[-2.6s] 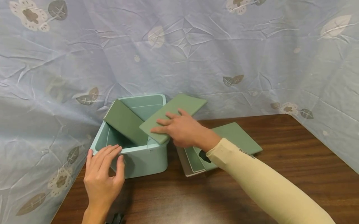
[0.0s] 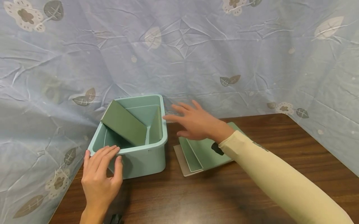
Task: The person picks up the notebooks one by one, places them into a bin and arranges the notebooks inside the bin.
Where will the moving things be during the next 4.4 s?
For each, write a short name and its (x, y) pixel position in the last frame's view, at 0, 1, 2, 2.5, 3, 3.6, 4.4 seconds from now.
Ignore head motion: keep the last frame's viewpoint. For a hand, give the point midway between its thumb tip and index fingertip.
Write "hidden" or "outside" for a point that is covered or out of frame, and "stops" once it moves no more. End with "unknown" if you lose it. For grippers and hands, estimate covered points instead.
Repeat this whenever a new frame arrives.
right hand: (166, 125) (182, 139) (187, 148) unknown

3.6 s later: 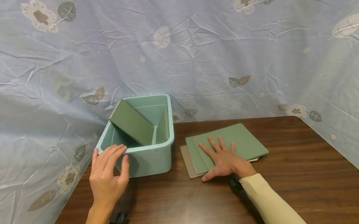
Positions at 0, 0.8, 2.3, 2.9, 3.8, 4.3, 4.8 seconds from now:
green notebook: (231, 145) (230, 146) (231, 147) (230, 145) (232, 137) (233, 131) (233, 124)
right hand: (195, 157) (197, 156) (196, 154) (196, 153) (203, 136) (210, 125) (216, 117)

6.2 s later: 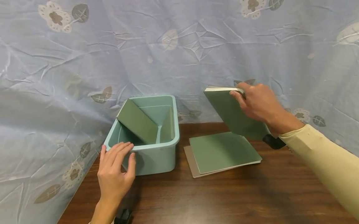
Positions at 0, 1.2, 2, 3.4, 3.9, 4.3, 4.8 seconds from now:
green notebook: (236, 113) (230, 109) (213, 96) (169, 105) (178, 113) (180, 114) (176, 117)
right hand: (227, 95) (224, 91) (207, 80) (165, 105) (172, 122) (176, 131) (176, 134)

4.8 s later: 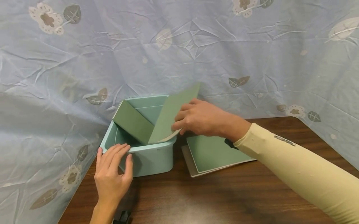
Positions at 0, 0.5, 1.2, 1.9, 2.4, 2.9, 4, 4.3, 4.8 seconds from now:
green notebook: (173, 116) (158, 130) stops
right hand: (173, 133) (169, 126) (175, 121) (182, 122) (185, 129) (184, 142) (186, 159) (185, 160) (185, 162)

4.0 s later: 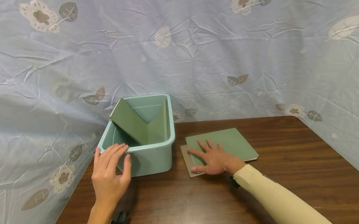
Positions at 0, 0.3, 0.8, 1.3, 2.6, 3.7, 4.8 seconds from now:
right hand: (184, 156) (184, 157) (184, 160) (184, 162) (189, 162) (193, 155) (195, 148)

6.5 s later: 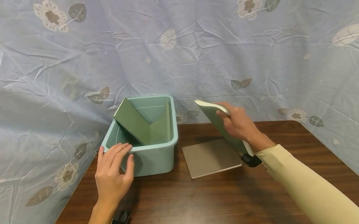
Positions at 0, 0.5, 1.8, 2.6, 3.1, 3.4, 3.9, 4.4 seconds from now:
green notebook: (225, 128) (220, 119) (206, 100) (181, 104) (169, 110) (172, 112) stops
right hand: (209, 108) (206, 99) (199, 78) (171, 86) (150, 105) (145, 119) (148, 131) (152, 136)

